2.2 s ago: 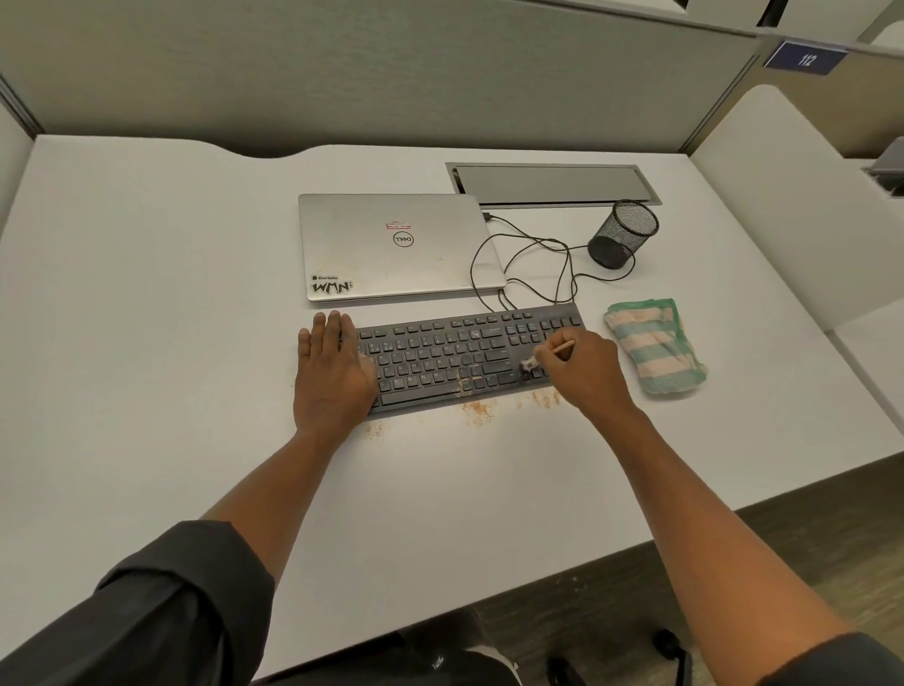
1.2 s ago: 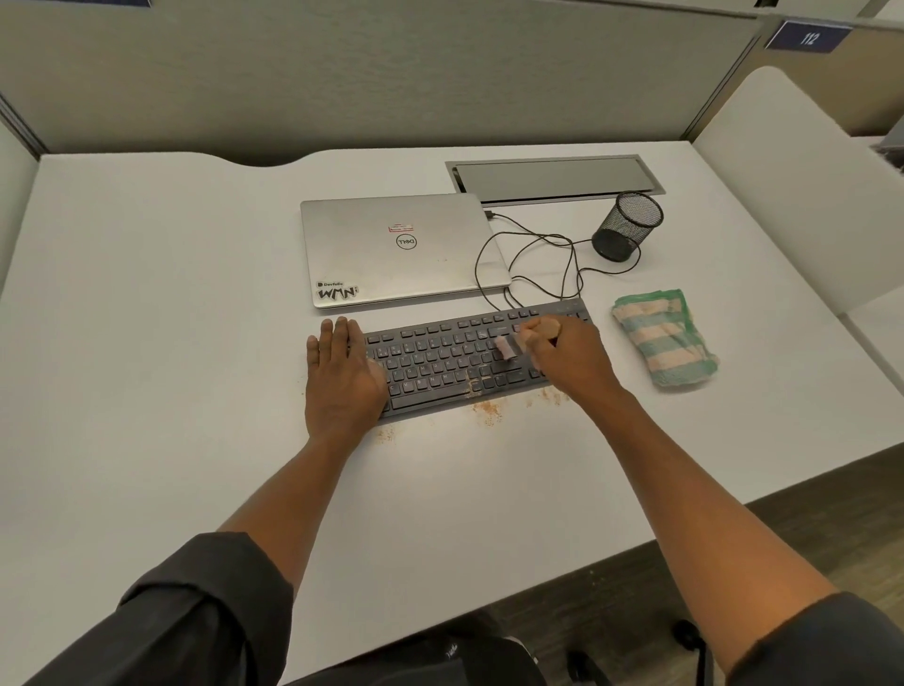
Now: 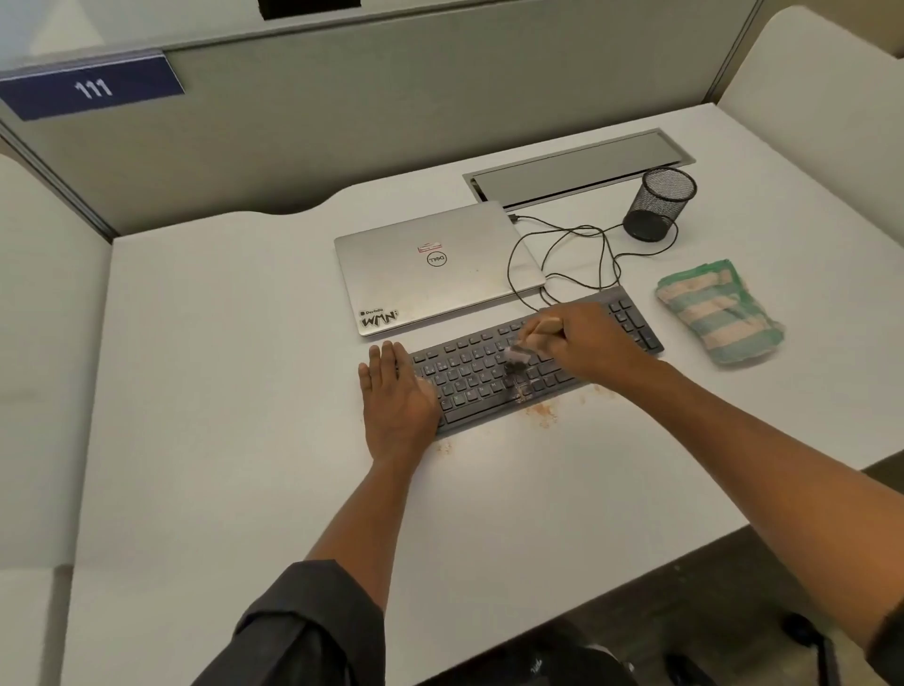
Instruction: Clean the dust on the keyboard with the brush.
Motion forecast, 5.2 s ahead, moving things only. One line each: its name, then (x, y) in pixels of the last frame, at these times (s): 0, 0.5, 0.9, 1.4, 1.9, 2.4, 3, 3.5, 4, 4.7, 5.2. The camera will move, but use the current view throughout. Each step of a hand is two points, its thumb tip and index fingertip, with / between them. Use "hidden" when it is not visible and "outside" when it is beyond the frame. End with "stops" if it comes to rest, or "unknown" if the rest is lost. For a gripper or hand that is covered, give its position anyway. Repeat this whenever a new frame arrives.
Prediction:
small wooden-handled paintbrush: (530, 342) (537, 353) (531, 366) (531, 352) (528, 360) (533, 378) (555, 362) (562, 342) (547, 339) (552, 317) (545, 324)
right hand: (533, 338)/(524, 346) (538, 332)/(542, 352) (530, 339)/(538, 357) (532, 327)/(537, 351) (531, 336)/(533, 346) (534, 360)/(533, 369) (561, 358)/(554, 363) (573, 320)/(565, 333) (562, 309)/(557, 327) (568, 302)/(560, 319) (564, 298)/(554, 324)

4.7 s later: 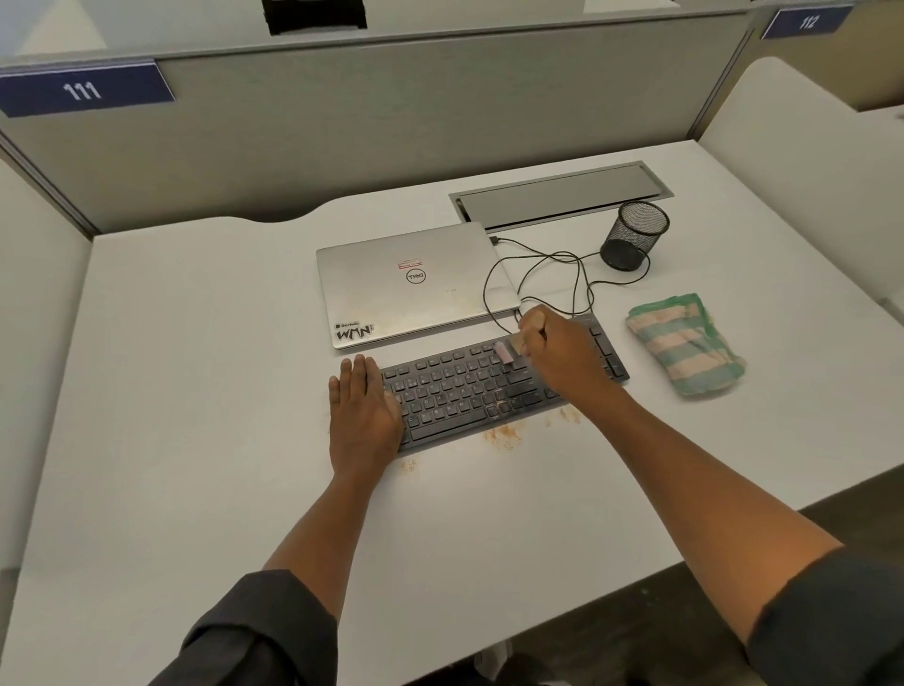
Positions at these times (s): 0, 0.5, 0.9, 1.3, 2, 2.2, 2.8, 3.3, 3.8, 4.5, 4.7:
small wooden-handled paintbrush: (518, 342) (511, 349) (525, 364) (520, 374) (489, 391) (485, 365) (516, 398) (499, 404) (499, 398) (496, 383) (501, 405)
right hand: (534, 329)/(526, 345) (530, 325)/(520, 350) (536, 352)/(534, 369) (523, 367)/(510, 374) (503, 379)/(488, 387) (499, 361)/(490, 372) (531, 403)/(516, 411) (520, 407)/(502, 413) (513, 383)/(499, 390) (516, 363)/(508, 380) (511, 368)/(512, 393)

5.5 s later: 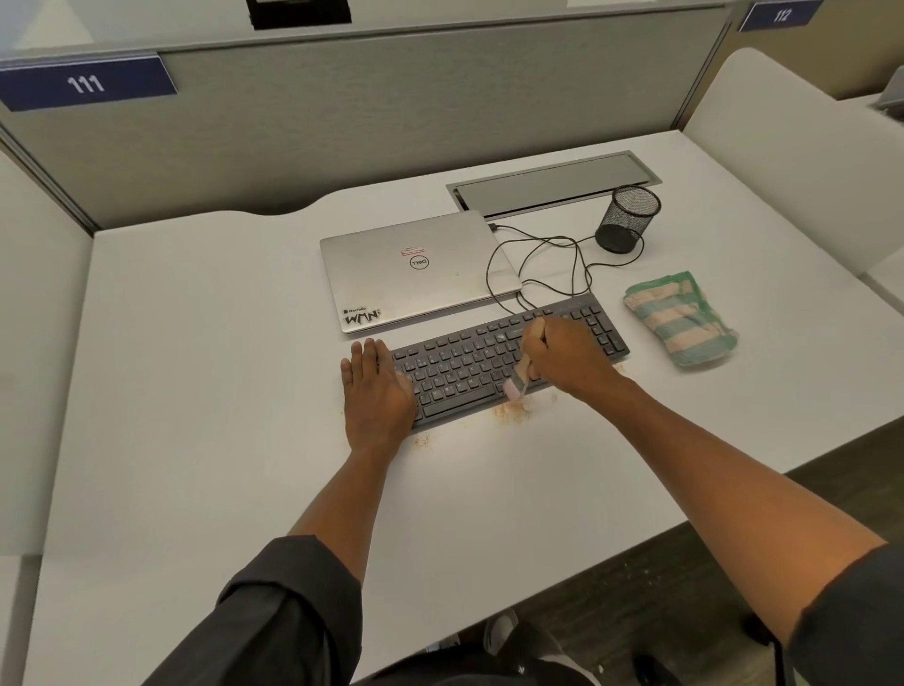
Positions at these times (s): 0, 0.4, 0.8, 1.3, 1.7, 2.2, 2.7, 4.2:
small wooden-handled paintbrush: (524, 368) (518, 368) (495, 365) (489, 357) (515, 371) (522, 391) (526, 406) (408, 372)
left hand: (395, 375)/(373, 344) (393, 375)/(373, 343) (394, 374)/(373, 343) (393, 376)/(373, 344) (393, 376)/(373, 343) (394, 375)/(374, 344) (394, 376)/(373, 345) (379, 429)/(333, 382)
right hand: (534, 332)/(531, 354) (528, 343)/(519, 357) (508, 354)/(498, 369) (504, 355)/(491, 366) (517, 369)/(510, 386) (529, 387)/(522, 404) (541, 401)/(524, 400) (411, 362)/(410, 372)

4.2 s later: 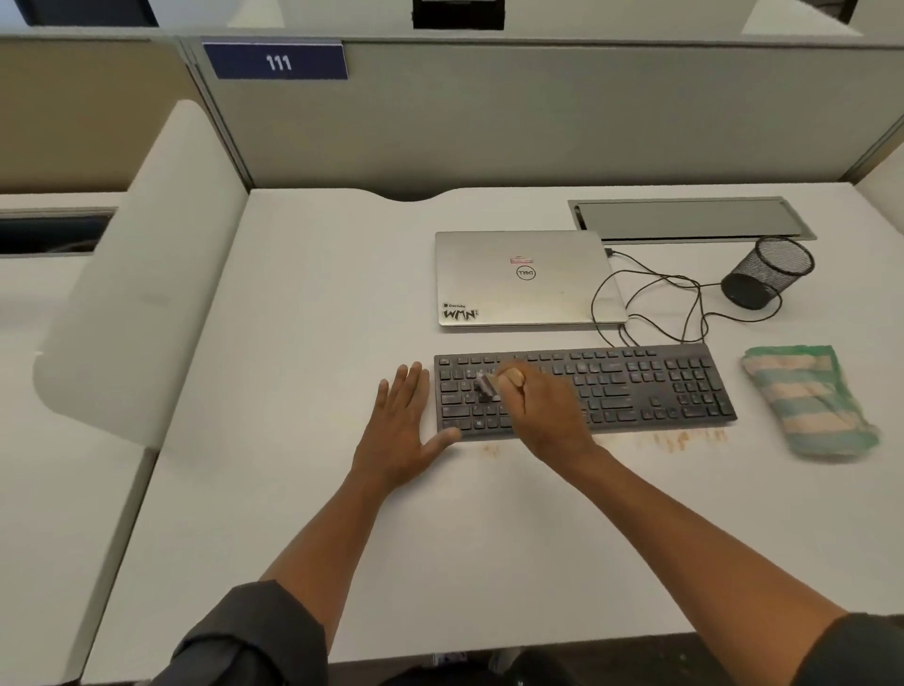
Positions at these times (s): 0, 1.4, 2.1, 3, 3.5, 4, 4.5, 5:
small wooden-handled paintbrush: (499, 380) (473, 375) (516, 380) (549, 409) (568, 410) (608, 407) (626, 418) (632, 388)
left hand: (456, 427)/(421, 369) (424, 412)/(416, 370) (460, 439)/(432, 373) (457, 434)/(434, 376) (455, 435)/(434, 377) (461, 425)/(437, 373) (493, 403)/(472, 357) (490, 402)/(472, 358)
right hand: (506, 371)/(500, 380) (474, 366)/(475, 376) (523, 374)/(522, 380) (570, 410)/(556, 406) (593, 398)/(583, 404) (620, 397)/(610, 407) (641, 392)/(635, 407) (635, 380)/(631, 393)

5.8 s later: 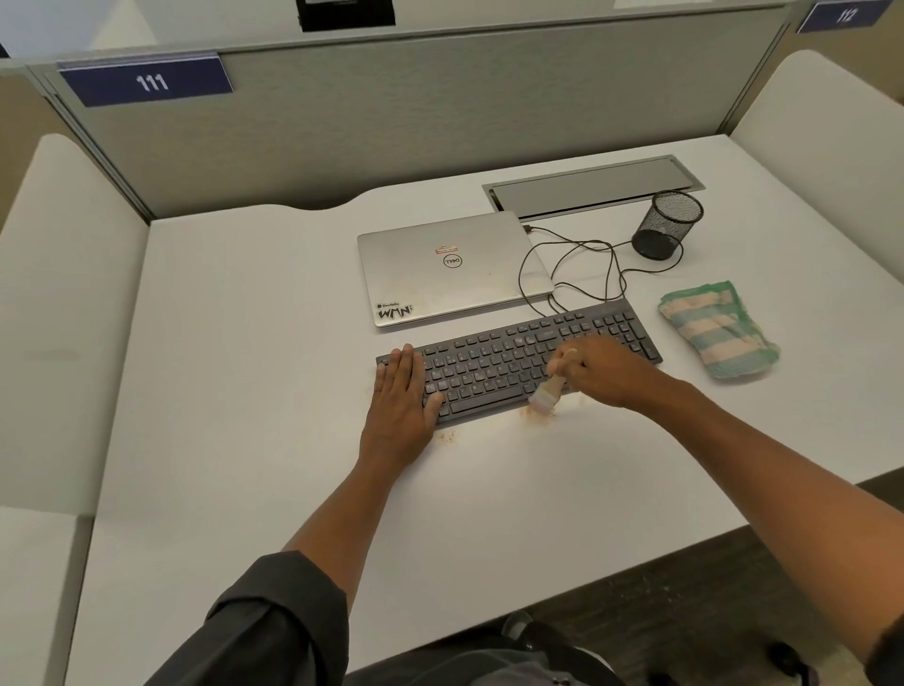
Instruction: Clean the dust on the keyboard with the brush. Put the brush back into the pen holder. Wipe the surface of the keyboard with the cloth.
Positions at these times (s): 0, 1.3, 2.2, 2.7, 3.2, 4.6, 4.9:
small wooden-handled paintbrush: (555, 383) (635, 331) (668, 313) stops
green and white striped cloth: (718, 330) (718, 330) (718, 330) (705, 333) (701, 335) (521, 340) (418, 363)
left hand: (436, 392)/(413, 352) (638, 324)/(637, 340) (669, 311)/(663, 314) (732, 307)/(705, 300) (766, 301)/(724, 312) (443, 429)/(378, 351) (426, 433)/(378, 367)
right hand: (555, 360)/(554, 379) (642, 309)/(647, 329) (676, 313)/(682, 310) (745, 297)/(766, 274) (743, 313)/(768, 287) (506, 357)/(516, 322) (402, 401)/(406, 360)

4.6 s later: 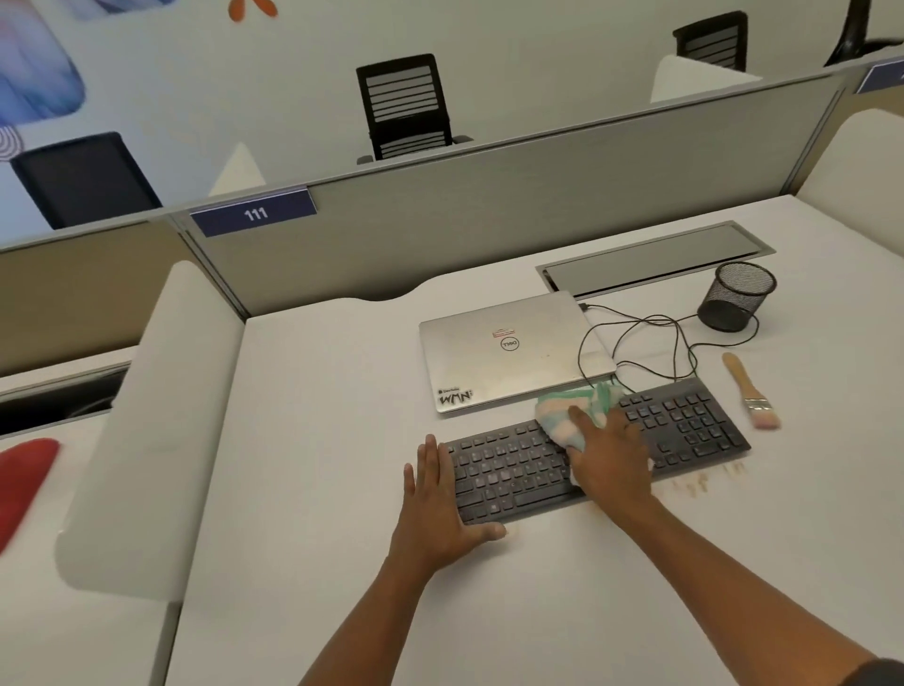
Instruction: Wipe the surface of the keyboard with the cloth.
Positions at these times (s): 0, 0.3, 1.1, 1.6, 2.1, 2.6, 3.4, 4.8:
green and white striped cloth: (585, 421) (482, 446) (534, 429) (517, 449) (490, 458) (474, 422) (570, 408) (503, 448)
left hand: (507, 527)/(440, 441) (490, 530)/(440, 457) (487, 520)/(430, 457) stops
right hand: (570, 445)/(579, 408) (464, 493)/(467, 450) (509, 459)/(505, 422) (525, 492)/(500, 459) (496, 509)/(481, 494) (476, 448)/(448, 437) (560, 441)/(550, 411) (514, 491)/(491, 464)

